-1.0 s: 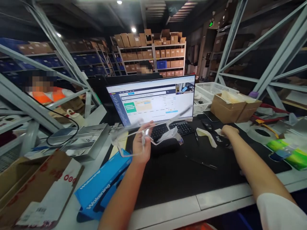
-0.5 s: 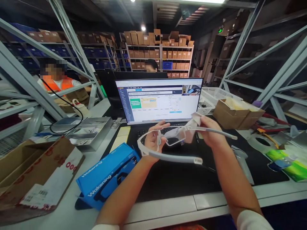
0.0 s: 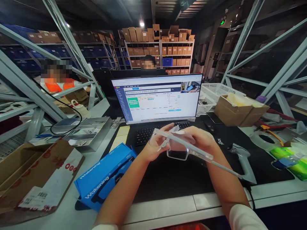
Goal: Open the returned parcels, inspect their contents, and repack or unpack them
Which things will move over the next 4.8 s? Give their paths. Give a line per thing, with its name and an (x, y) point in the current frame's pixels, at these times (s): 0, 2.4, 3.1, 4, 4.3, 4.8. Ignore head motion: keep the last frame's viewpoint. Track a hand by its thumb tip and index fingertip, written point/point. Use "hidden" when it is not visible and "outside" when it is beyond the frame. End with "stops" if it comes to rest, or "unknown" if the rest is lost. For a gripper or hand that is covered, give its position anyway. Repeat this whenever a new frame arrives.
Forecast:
clear-framed glasses: (169, 143) (171, 139) (164, 130) (163, 126) (143, 120) (136, 121)
white cleaning cloth: (185, 137) (194, 123) (233, 136) stops
left hand: (170, 145)/(174, 136) (160, 147)/(161, 134) (163, 132)/(163, 126) (162, 130)/(159, 124) (145, 123)/(142, 119) (139, 125)/(136, 119)
right hand: (182, 134)/(189, 142) (195, 123)/(195, 130) (186, 129)/(182, 131) (185, 123)/(183, 127) (180, 125)/(178, 125) (174, 137)/(173, 138)

